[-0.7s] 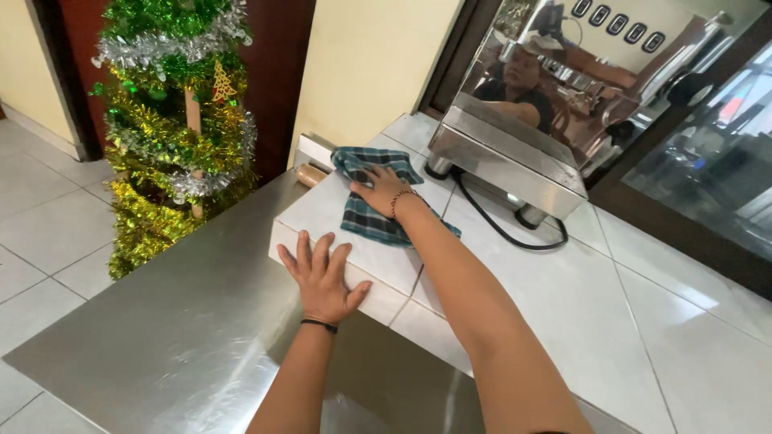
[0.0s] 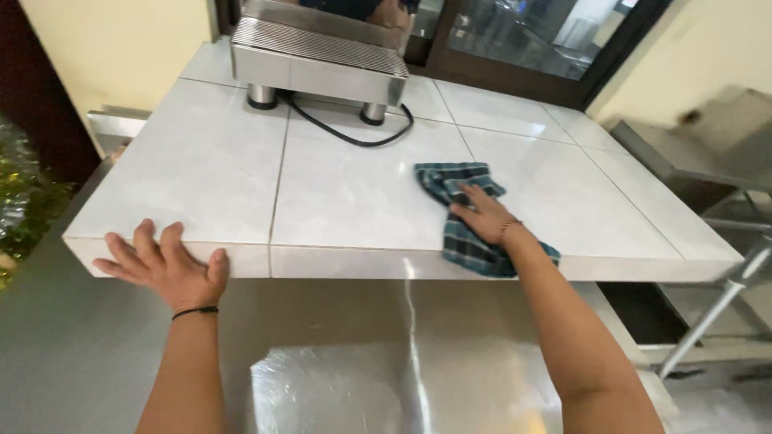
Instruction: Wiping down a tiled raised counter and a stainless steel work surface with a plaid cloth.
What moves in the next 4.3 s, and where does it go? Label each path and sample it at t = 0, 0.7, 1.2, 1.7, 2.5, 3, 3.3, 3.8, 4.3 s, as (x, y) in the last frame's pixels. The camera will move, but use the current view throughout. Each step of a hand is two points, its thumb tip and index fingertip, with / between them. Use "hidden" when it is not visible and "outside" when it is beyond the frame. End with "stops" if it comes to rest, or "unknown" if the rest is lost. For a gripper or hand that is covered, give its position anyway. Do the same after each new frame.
teal plaid cloth: (473, 217) (335, 414) (482, 383) (560, 343) (597, 328) (380, 399) (385, 371) (119, 432) (135, 223)
right hand: (452, 208)/(460, 185) outside (461, 388)/(469, 358) (543, 344)/(546, 322) (578, 327)/(587, 314) (366, 426)/(358, 387) (358, 382)/(361, 349) outside (98, 232)/(109, 211)

